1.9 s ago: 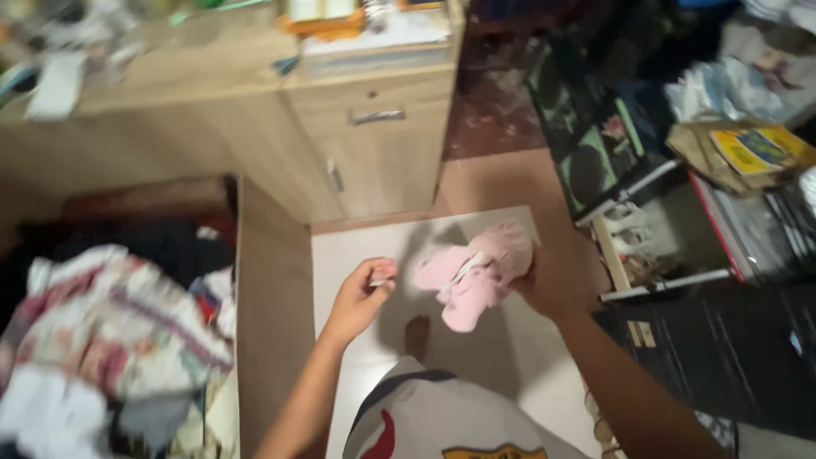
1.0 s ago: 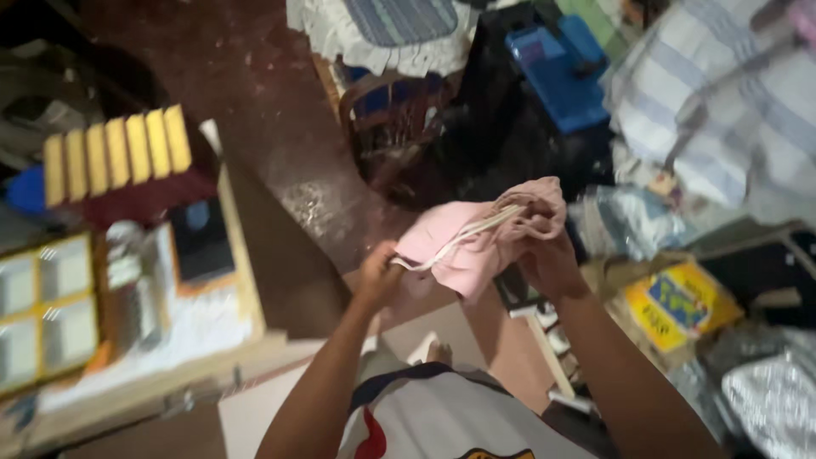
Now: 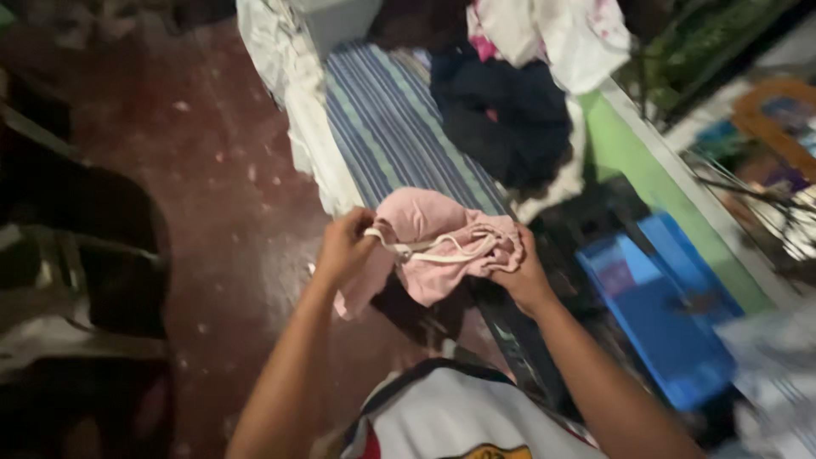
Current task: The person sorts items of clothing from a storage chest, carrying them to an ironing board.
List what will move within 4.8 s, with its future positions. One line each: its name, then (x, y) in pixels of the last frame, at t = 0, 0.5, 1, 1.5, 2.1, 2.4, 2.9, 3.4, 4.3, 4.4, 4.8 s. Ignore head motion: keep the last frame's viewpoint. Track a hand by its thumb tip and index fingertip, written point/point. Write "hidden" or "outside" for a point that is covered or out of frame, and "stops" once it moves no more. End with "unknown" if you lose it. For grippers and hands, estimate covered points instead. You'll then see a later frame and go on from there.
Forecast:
pale pink drawstring shorts: (431, 242) (386, 193) (326, 171) (349, 152) (428, 44) (441, 4) (441, 4) (441, 4) hidden hidden hidden
left hand: (376, 229)/(374, 216) (322, 165)/(319, 163) (256, 137)/(260, 130) (290, 105)/(300, 97) outside (352, 31)/(358, 32) (345, 109)/(355, 111) (367, 239)/(379, 246) outside outside outside
right hand: (485, 267)/(504, 219) (426, 205)/(443, 167) (350, 171)/(371, 154) (368, 155)/(392, 147) (418, 63)/(454, 51) (395, 99)/(406, 90) (369, 173)/(378, 173) (326, 328)/(340, 330) outside outside outside

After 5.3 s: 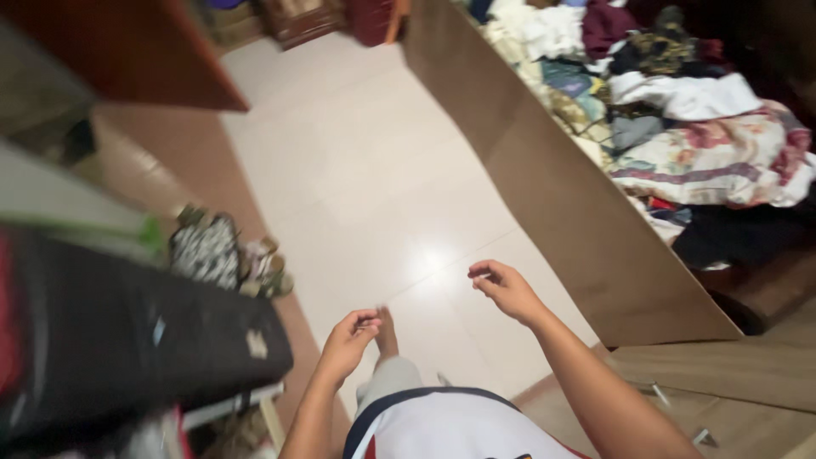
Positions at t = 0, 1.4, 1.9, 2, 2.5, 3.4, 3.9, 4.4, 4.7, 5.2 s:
left hand: (375, 328)/(376, 315) (419, 9)/(424, 9) outside outside outside outside outside outside outside outside
right hand: (476, 280)/(470, 272) (498, 32)/(498, 31) (489, 4)/(490, 4) outside outside outside (564, 5)/(581, 9) outside/(605, 8) (595, 11)/(608, 3) outside

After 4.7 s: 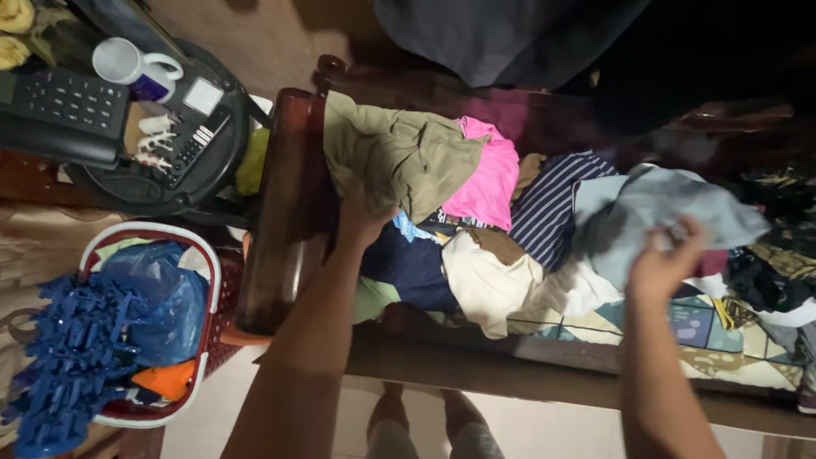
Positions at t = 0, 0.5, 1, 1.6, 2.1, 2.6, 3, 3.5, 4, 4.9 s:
navy and white striped garment: (557, 204) (557, 204) (546, 199) (577, 210) (657, 176) (623, 193) (559, 259) stops
pale grey-blue garment: (663, 219) (664, 250) stops
olive green garment: (402, 156) (560, 193) (652, 194) stops
hot pink and black printed clothes: (482, 181) (482, 181) (482, 181) (482, 181) (482, 181) (482, 181) (475, 170) (586, 175) (571, 173) (563, 186)
navy garment with round logo: (408, 265) (408, 265) (392, 236) (386, 238) (389, 238) (391, 240) (418, 234) (363, 248) (344, 241) (344, 241)
white and sky blue garment: (411, 227) (411, 227) (411, 227) (411, 227) (411, 227) (411, 227) (411, 227) (411, 227) (433, 174) (418, 193)
left hand: (390, 203)/(367, 187) (533, 256)/(543, 231) (370, 244)/(346, 225) (369, 246)/(346, 230) (368, 237)/(352, 227) (384, 237)/(366, 227) (429, 253)/(417, 250) (339, 228)/(305, 205) (476, 205)/(479, 199) (432, 209)/(412, 204)
right hand: (655, 234)/(675, 219) (605, 206)/(623, 187) (539, 242)/(548, 229) (641, 195)/(652, 199) (734, 218)/(725, 204) (603, 236)/(599, 228) (503, 202)/(511, 187) (632, 205)/(634, 197) (603, 208)/(594, 200) (578, 223)/(588, 231)

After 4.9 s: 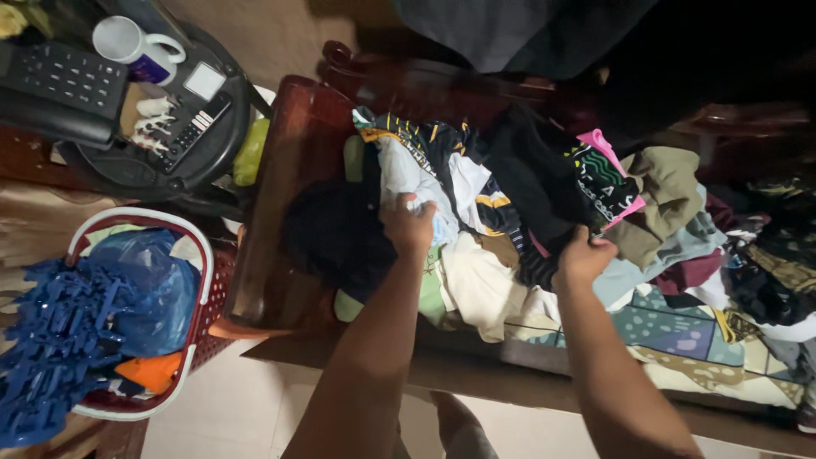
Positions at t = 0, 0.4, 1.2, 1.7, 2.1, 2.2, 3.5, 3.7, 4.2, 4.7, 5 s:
navy garment with round logo: (338, 236) (338, 236) (366, 240) (360, 149) (401, 193) (404, 199) (405, 224) (405, 224) hidden hidden hidden
white and sky blue garment: (418, 189) (433, 191) (514, 176) (536, 161) (486, 200) (486, 200) (486, 200) (486, 200) hidden hidden hidden
left hand: (432, 206)/(412, 200) (431, 215)/(432, 219) (344, 243)/(323, 226) (313, 197)/(323, 157) (337, 191)/(363, 176) (345, 193)/(372, 180) (467, 417)/(473, 402) outside outside outside outside
right hand: (579, 226)/(589, 234) (439, 246)/(459, 211) (557, 201)/(574, 187) (557, 202)/(589, 166) (471, 232)/(496, 187) (472, 233)/(490, 189) outside outside outside outside outside

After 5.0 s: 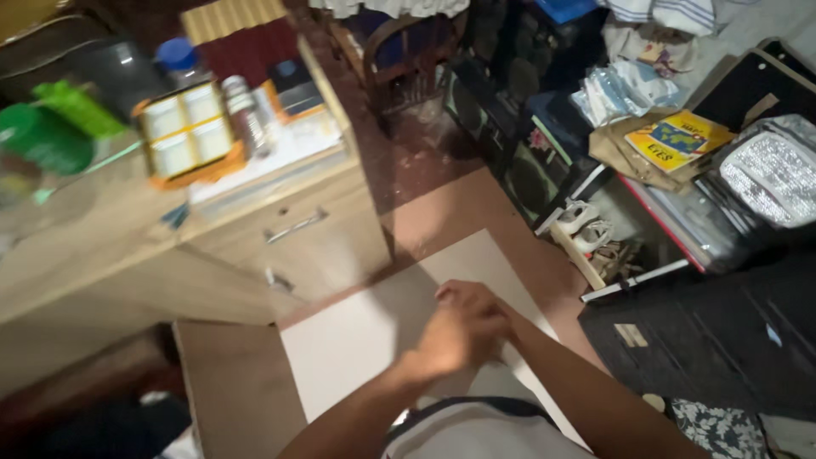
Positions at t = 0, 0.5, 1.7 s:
left hand: (496, 352)/(508, 334) (455, 181)/(455, 171) outside
right hand: (441, 306)/(438, 295) (510, 164)/(506, 163) outside

